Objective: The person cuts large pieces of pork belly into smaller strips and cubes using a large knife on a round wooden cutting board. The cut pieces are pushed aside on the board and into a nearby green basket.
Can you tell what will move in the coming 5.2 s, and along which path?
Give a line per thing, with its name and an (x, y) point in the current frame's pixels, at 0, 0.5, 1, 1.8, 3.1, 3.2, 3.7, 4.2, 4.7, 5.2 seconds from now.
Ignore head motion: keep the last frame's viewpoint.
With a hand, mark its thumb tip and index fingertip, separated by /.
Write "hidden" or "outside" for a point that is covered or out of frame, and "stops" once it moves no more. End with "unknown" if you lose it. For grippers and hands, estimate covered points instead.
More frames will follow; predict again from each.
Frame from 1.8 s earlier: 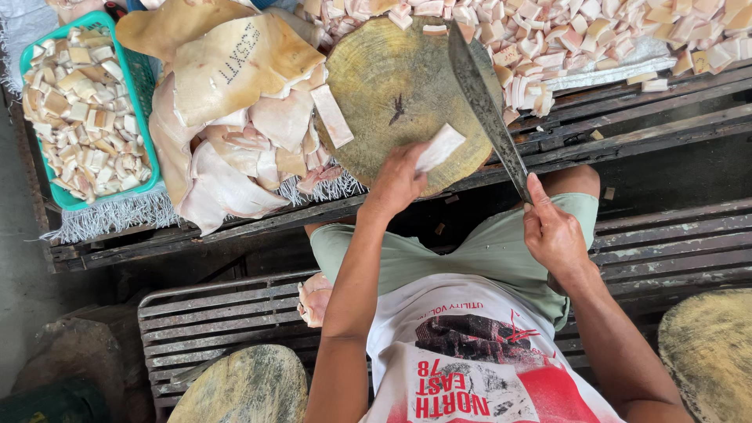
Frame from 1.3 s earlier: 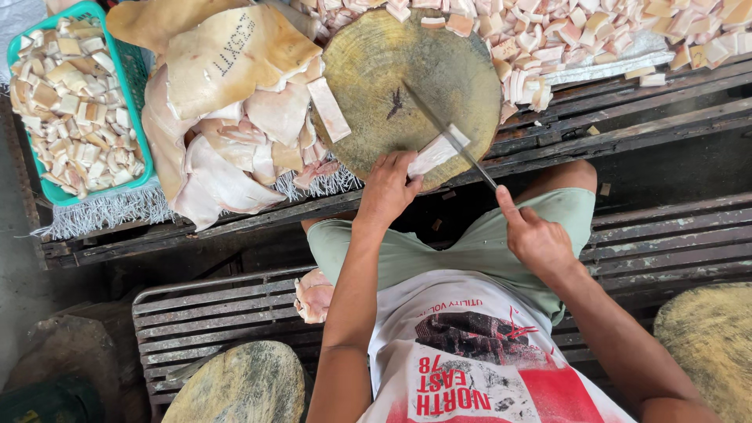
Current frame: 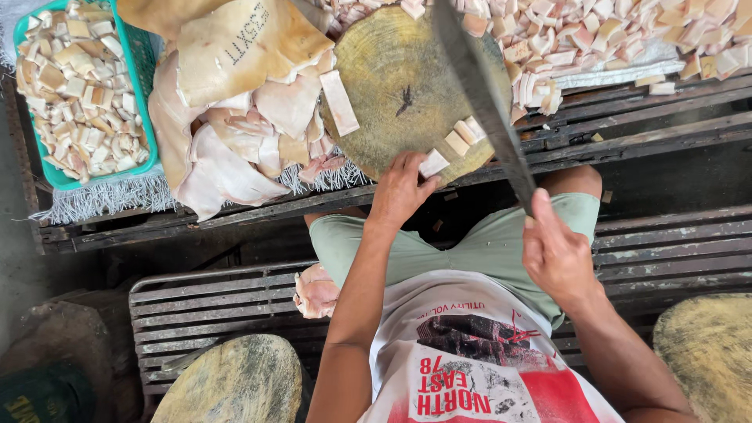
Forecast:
large knife: (491, 115) (466, 147) (502, 118) (467, 143) (469, 151) (458, 171) (458, 103) (323, 106) (295, 92) (501, 70)
pale pork strip: (338, 102) (338, 102) (355, 97) (448, 155) (435, 168) (435, 168) hidden hidden hidden hidden
large stamped pork slab: (247, 49) (247, 49) (247, 49) (247, 49) (247, 49) (247, 49) (247, 49) (236, 51) (265, 71) (414, 15)
left hand: (435, 180)/(423, 160) (367, 147)/(351, 135) (372, 116)/(348, 95) (428, 180)/(422, 155) (419, 176)/(409, 164) (410, 172)/(400, 163) (365, 134)/(358, 120) (208, 75)/(132, 67) (260, 90)/(250, 77) outside
right hand: (532, 229)/(541, 196) (515, 239)/(513, 201) (538, 208)/(541, 169) (518, 227)/(511, 187) (523, 245)/(522, 204) (520, 253)/(513, 213) (494, 189)/(496, 150) (373, 169)/(363, 132) (341, 152)/(334, 113) (508, 151)/(525, 103)

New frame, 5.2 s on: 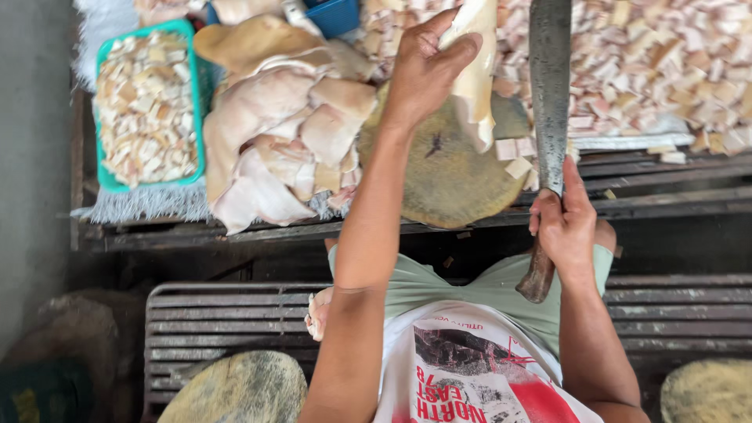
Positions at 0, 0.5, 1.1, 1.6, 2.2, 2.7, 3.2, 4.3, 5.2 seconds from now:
large knife: (550, 123) (576, 165) (495, 178) (558, 199) (486, 178) (495, 170) (506, 172) (582, 161) (490, 171)
large stamped pork slab: (472, 65) (476, 170) (490, 161) (482, 169) (441, 195) (441, 200) (458, 177) (460, 183) (460, 183)
left hand: (484, 32)/outside (429, 186)/(441, 169) (440, 184)/(425, 176) (434, 191)/(423, 188) (430, 205)/(424, 197) (429, 206)/(421, 194) (440, 191)/(432, 177) (456, 201)/(439, 187) (459, 198)/(442, 202)
right hand: (547, 196)/(568, 155) (582, 247)/(599, 215) (535, 261)/(535, 225) (544, 264)/(552, 231) (526, 255)/(525, 218) (533, 259)/(539, 224) (541, 250)/(541, 214) (584, 270)/(596, 245) (525, 256)/(528, 219)

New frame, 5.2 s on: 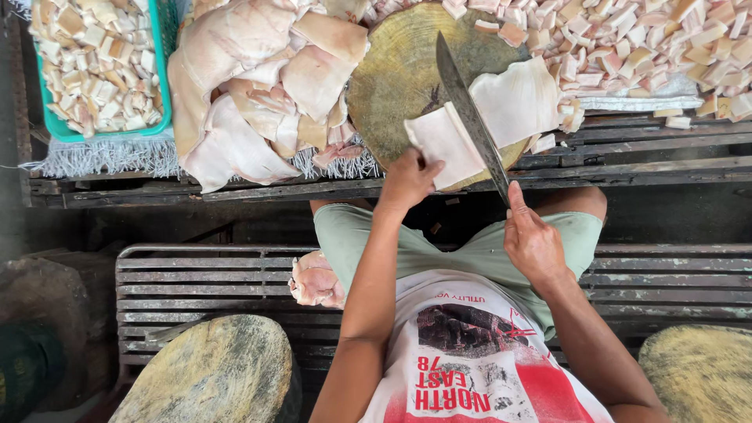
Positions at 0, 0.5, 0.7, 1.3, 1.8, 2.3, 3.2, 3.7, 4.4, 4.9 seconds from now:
large knife: (477, 129) (465, 115) (639, 113) (452, 126) (548, 136) (504, 125) (572, 120) (550, 118) (527, 132) (529, 117)
large stamped pork slab: (445, 145) (438, 143) (441, 140) (449, 153) (477, 119) (479, 98) hidden hidden hidden hidden
square pork piece: (515, 102) (515, 102) (515, 102) (515, 102) (515, 102) (515, 102) (532, 80) (472, 117) (486, 74) (494, 114)
left hand: (444, 160)/(426, 165) (420, 163)/(402, 161) (404, 154)/(387, 150) (442, 141)/(429, 127) (495, 125)/(442, 75) (491, 119)/(446, 75) (516, 104)/(481, 84) (456, 112)/(440, 93) (429, 73)/(385, 35) (465, 107)/(445, 76)
right hand: (511, 219)/(516, 180) (508, 219)/(518, 180) (541, 215)/(564, 192) (482, 194)/(483, 154) (543, 210)/(564, 175) (507, 187)/(522, 152) (554, 193)/(583, 158) (553, 203)/(574, 166) (545, 220)/(557, 180) (548, 206)/(558, 166)

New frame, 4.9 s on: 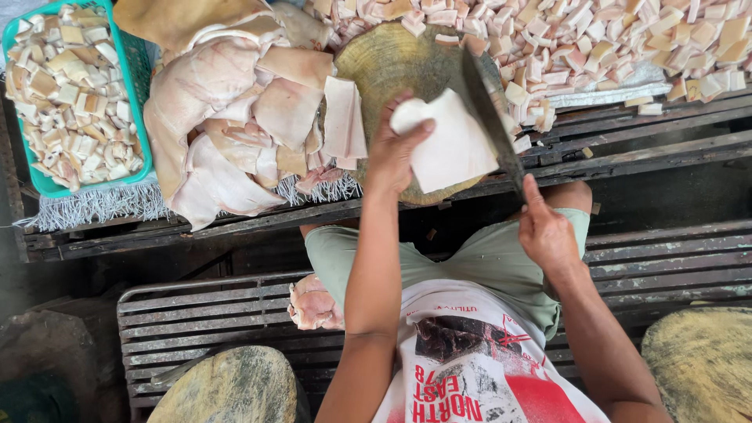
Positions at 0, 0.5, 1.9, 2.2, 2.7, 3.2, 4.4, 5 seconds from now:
large knife: (496, 129) (462, 138) (449, 146) (634, 108) (485, 140) (531, 139) (502, 124) (497, 139)
square pork piece: (447, 141) (445, 148) (433, 152) (433, 153) (428, 142) (479, 148) hidden hidden
long pork strip: hidden hidden hidden hidden hidden hidden (394, 80) (469, 164)
left hand: (430, 128)/(409, 99) (427, 150)/(409, 128) (416, 142)/(408, 134) (412, 143)/(405, 136) (424, 131)/(417, 116) (443, 168)/(484, 121) (390, 98)/(392, 82) (448, 196)/(448, 156)
right hand: (526, 214)/(530, 175) (500, 224)/(499, 184) (502, 225)/(495, 188) (539, 221)/(564, 199) (515, 226)/(523, 188) (538, 220)/(556, 187) (527, 207)/(535, 171) (530, 226)/(537, 187)

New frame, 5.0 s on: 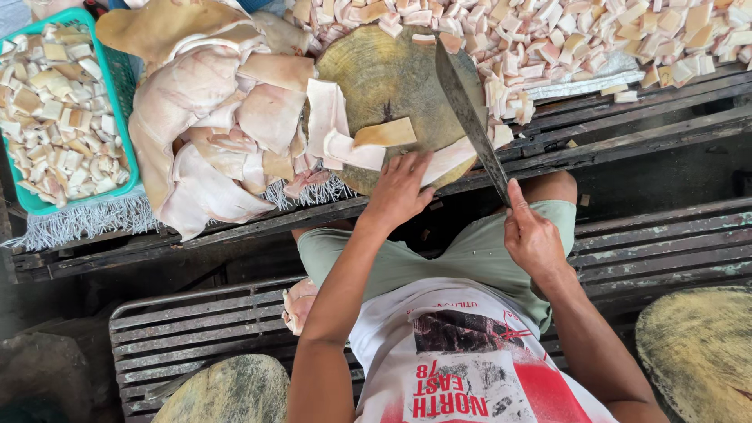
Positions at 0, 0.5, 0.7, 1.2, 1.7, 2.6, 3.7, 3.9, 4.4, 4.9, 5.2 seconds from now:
large knife: (475, 132) (474, 139) (527, 101) (519, 100) (506, 103) (461, 139) (498, 107) (511, 96) (482, 126) (472, 135) (492, 124)
tan-skinned pork strip: (385, 134) (385, 134) (385, 134) (385, 134) (385, 134) (385, 134) (453, 147) (453, 152) (442, 160) stops
left hand: (431, 192)/(428, 152) (405, 191)/(418, 172) (412, 183)/(426, 164) (429, 175)/(435, 158) (426, 171)/(438, 154) (427, 168)/(435, 155) (443, 156)/(444, 147) (457, 177)/(447, 152) (428, 184)/(421, 161) (429, 183)/(426, 167) (431, 179)/(428, 166)
right hand: (512, 216)/(516, 177) (516, 223)/(514, 183) (549, 211)/(564, 178) (542, 206)/(557, 170) (538, 201)/(551, 165) (510, 222)/(506, 184) (527, 201)/(535, 160) (542, 204)/(558, 167) (527, 219)/(526, 180) (516, 224)/(516, 188) (516, 223)/(527, 189)

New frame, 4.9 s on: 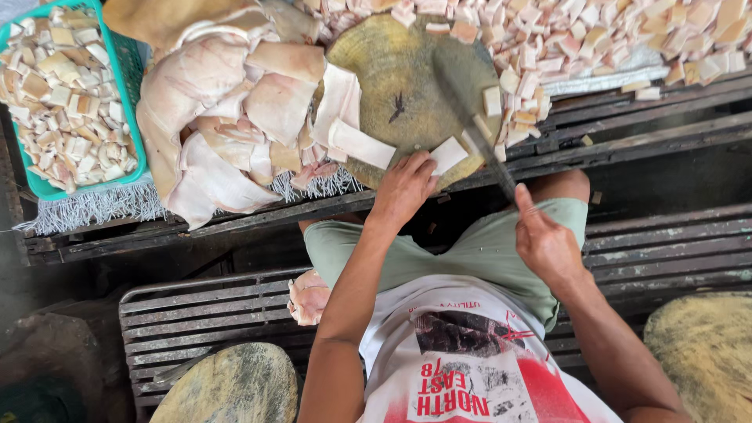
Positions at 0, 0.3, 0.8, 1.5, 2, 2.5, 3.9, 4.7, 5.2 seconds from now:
large knife: (479, 135) (500, 125) (473, 142) (474, 152) (489, 123) (560, 104) (472, 132) (444, 178) (524, 120)
pale pork strip: (361, 145) (361, 145) (361, 145) (373, 153) (444, 147) (446, 158) (440, 158) hidden hidden
left hand: (434, 182)/(431, 167) (436, 179)/(434, 165) (435, 180)/(429, 170) (365, 151)/(364, 141) (440, 164)/(433, 136) (435, 185)/(430, 150) (425, 175)/(427, 164) (373, 147)/(365, 132) (439, 136)/(438, 109)
right hand: (521, 227)/(522, 191) (522, 226)/(533, 192) (510, 231)/(515, 200) (521, 231)/(519, 193) (523, 211)/(529, 174) (554, 217)/(573, 184) (520, 226)/(521, 191) (511, 258)/(502, 219) (551, 209)/(560, 173)

